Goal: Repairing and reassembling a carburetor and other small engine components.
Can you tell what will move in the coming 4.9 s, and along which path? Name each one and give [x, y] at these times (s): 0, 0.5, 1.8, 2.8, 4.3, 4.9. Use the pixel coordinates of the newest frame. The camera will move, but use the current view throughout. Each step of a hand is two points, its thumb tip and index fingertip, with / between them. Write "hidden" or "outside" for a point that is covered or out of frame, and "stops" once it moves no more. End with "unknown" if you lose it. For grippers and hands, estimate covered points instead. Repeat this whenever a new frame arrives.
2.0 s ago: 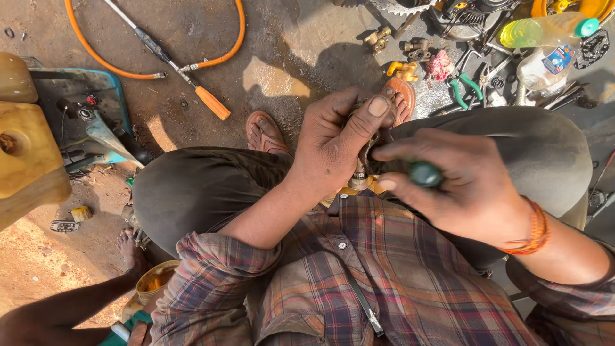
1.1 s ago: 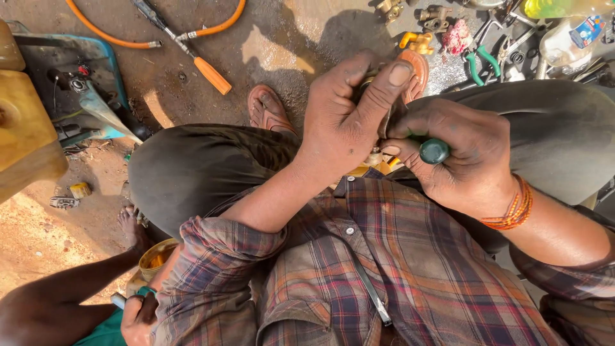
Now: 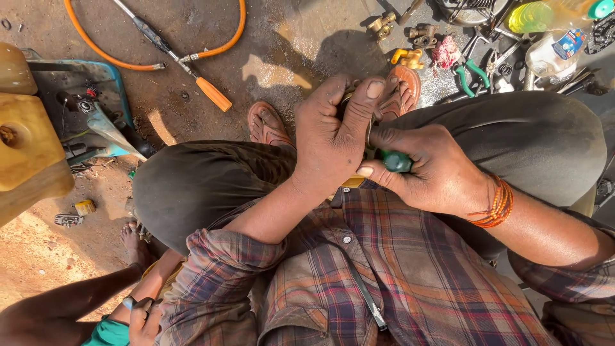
green-handled screwdriver: [397, 161] [416, 152] [458, 134] [483, 177] [396, 162] [395, 148]
dark tarnished valve housing: [369, 135] [379, 140] [366, 144] [367, 137] [362, 150] [365, 146]
brass cylindrical sleeve: hidden hidden [432, 98] hidden [355, 103] [357, 95]
left hand: [376, 86]/[378, 91] [380, 85]/[391, 89] [371, 86]/[396, 90] [365, 80]/[382, 83] [388, 113]/[368, 113] [394, 110]/[369, 99]
right hand: [362, 175]/[362, 144] [376, 151]/[385, 142] [404, 136]/[421, 105] [564, 277]/[527, 188] [431, 243]/[417, 216] [437, 207]/[408, 138]

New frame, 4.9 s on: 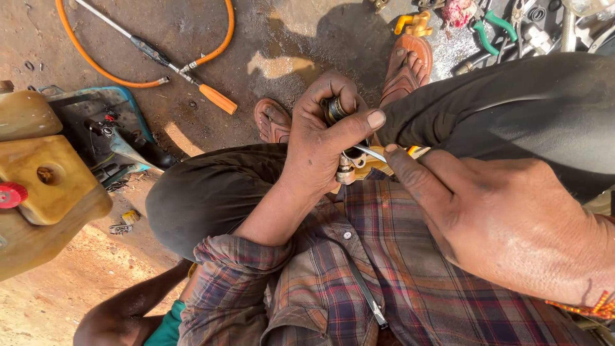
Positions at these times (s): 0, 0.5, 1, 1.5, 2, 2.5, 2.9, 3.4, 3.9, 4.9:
green-handled screwdriver: [382, 159] [393, 149] [360, 130] [334, 122] [349, 152] [349, 153] [334, 139] [288, 84] [368, 100] [362, 93]
dark tarnished valve housing: [350, 161] [338, 150] [328, 134] [323, 119] [316, 113] [315, 111] [303, 102] [301, 61] [314, 125] [332, 148]
brass cylindrical sleeve: [333, 109] [319, 105] hidden hidden hidden [294, 82] [280, 76] [291, 79] [306, 83] [304, 110]
yellow seal ring: hidden hidden hidden hidden hidden hidden hidden [281, 75] [348, 57] [360, 93]
left hand: [376, 120]/[347, 111] [358, 111]/[333, 109] [326, 79]/[327, 93] [278, 66]/[301, 94] [268, 63]/[294, 86] [262, 60]/[290, 84] [243, 42]/[274, 67] [259, 20]/[280, 41] [289, 51]/[326, 52] [345, 104]/[349, 73]
right hand: [435, 216]/[394, 148] [410, 182]/[355, 141] [394, 169]/[368, 128] [365, 176]/[343, 111] [357, 165]/[333, 106] [354, 168]/[332, 103] [335, 154]/[314, 95] [316, 133]/[301, 84] [361, 115]/[366, 52] [374, 109]/[368, 92]

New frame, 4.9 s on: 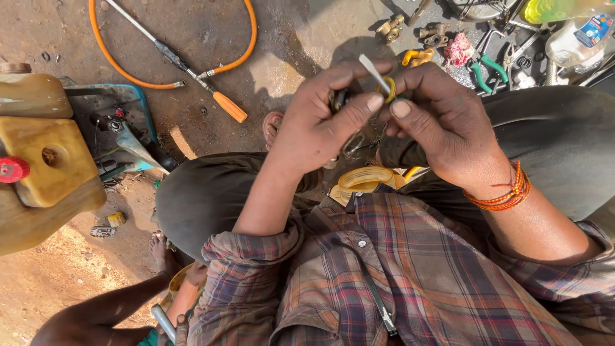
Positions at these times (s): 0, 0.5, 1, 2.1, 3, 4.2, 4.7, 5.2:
green-handled screwdriver: [388, 91] [459, 89] [592, 46] [494, 72] [496, 54] [418, 116] [498, 77] [493, 95]
dark tarnished valve housing: [351, 144] [364, 140] [351, 76] [449, 83] [449, 83] hidden hidden hidden
shiny brass valve housing: [390, 28] [390, 28] [390, 28] [386, 43] [435, 40] [333, 22] [347, 54] [392, 116]
brass cylindrical sleeve: [337, 99] [344, 92] hidden hidden hidden [367, 75] [310, 88] hidden
black rubber seal ring: hidden hidden hidden hidden hidden [347, 93] [457, 89] [432, 95]
left hand: [376, 95]/[381, 69] [374, 87]/[374, 97] [332, 46]/[336, 47] [386, 49]/[380, 66] [430, 61]/[417, 35] [324, 58]/[366, 42] [352, 87]/[338, 66] [369, 92]/[390, 91]
right hand: [399, 106]/[393, 92] [413, 94]/[410, 80] [555, 22]/[545, 32] [491, 71]/[496, 72] [507, 61]/[505, 56] [367, 101]/[386, 80] [468, 101]/[461, 94] [444, 123]/[454, 108]

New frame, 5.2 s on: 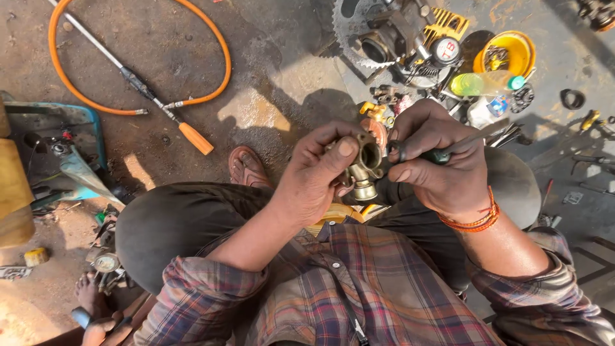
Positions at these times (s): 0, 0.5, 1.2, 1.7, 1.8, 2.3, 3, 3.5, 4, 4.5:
green-handled screwdriver: [439, 156] [412, 173] [399, 167] [407, 164] [420, 167] [384, 174] [364, 175] [420, 155] [400, 168] [391, 161]
shiny brass valve housing: [363, 165] [348, 171] [355, 182] [348, 160] [337, 155] [339, 141] [332, 112] [355, 167] [348, 172] [353, 179]
black rubber seal ring: [395, 152] [364, 164] hidden hidden hidden hidden hidden hidden hidden hidden
black rubber seal ring: hidden hidden hidden hidden hidden hidden hidden [374, 149] [361, 154] hidden
left hand: [345, 145]/[360, 144] [350, 139]/[355, 153] [368, 159]/[362, 164] [342, 133]/[346, 139] [329, 128]/[337, 134] [316, 116]/[334, 119] [300, 120]/[332, 107] [333, 134]/[356, 148] [352, 142]/[351, 147] [363, 151]/[353, 153]
right hand: [404, 174]/[411, 163] [367, 175]/[372, 163] [370, 169]/[371, 152] [373, 161]/[363, 138] [377, 160]/[371, 138] [356, 176]/[355, 134] [345, 154]/[345, 140] [390, 161]/[387, 151] [365, 171]/[370, 156] [367, 165]/[365, 147]

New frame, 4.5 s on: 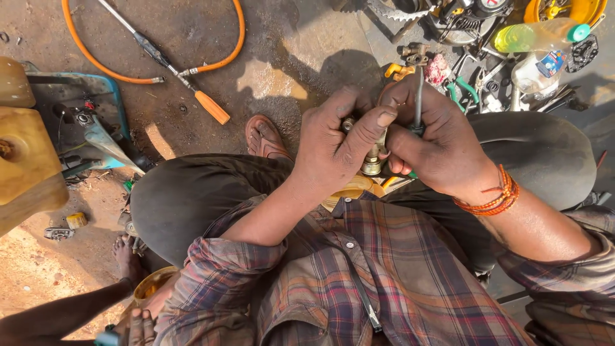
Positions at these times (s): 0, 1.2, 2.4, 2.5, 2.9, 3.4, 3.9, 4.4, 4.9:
green-handled screwdriver: [417, 129] [456, 128] [457, 135] [467, 119] [459, 114] [434, 140] [407, 167] [407, 172] [416, 151]
shiny brass valve housing: [372, 149] [379, 120] [363, 106] [377, 124] [384, 123] [362, 118] [351, 135] [352, 138] [356, 129]
brass cylindrical sleeve: hidden [393, 104] [400, 114] [408, 111] [401, 115] hidden hidden hidden hidden
left hand: [385, 117]/[374, 120] [368, 114]/[381, 94] [338, 113]/[361, 78] [361, 125]/[371, 95] [394, 145]/[390, 94] [337, 107]/[353, 88] [322, 103]/[338, 103] [327, 113]/[341, 107] [321, 107]/[342, 101]
right hand: [389, 133]/[387, 112] [403, 121]/[406, 107] [406, 113]/[408, 104] [420, 104]/[415, 93] [407, 108]/[413, 95] [363, 154]/[383, 100] [355, 160]/[386, 117] [356, 162]/[386, 135] [361, 156]/[392, 109]

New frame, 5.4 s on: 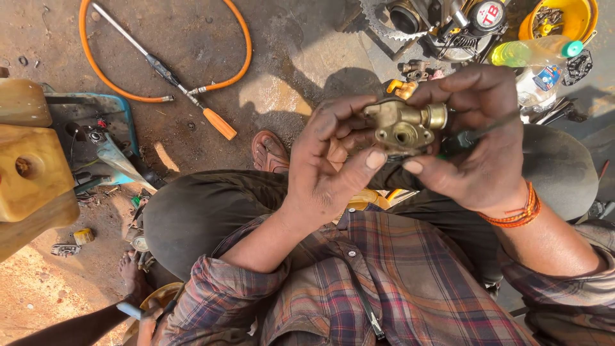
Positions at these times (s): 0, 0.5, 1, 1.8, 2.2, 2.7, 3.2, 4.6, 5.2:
green-handled screwdriver: [465, 139] [500, 192] [400, 191] [479, 20] [472, 0] outside outside outside hidden
shiny brass valve housing: [404, 126] [428, 168] [375, 138] outside outside outside outside outside hidden
grey metal pump body: [419, 12] [419, 12] [419, 12] outside [415, 7] [402, 11] [401, 13] outside [405, 13]
left hand: [374, 154]/[366, 106] [387, 191]/[399, 140] [364, 143]/[371, 105] outside outside outside outside outside outside
right hand: [407, 160]/[449, 82] [429, 200]/[491, 160] [374, 161]/[397, 139] [453, 16]/outside [439, 17]/outside outside [427, 1]/outside outside [462, 2]/[458, 6]

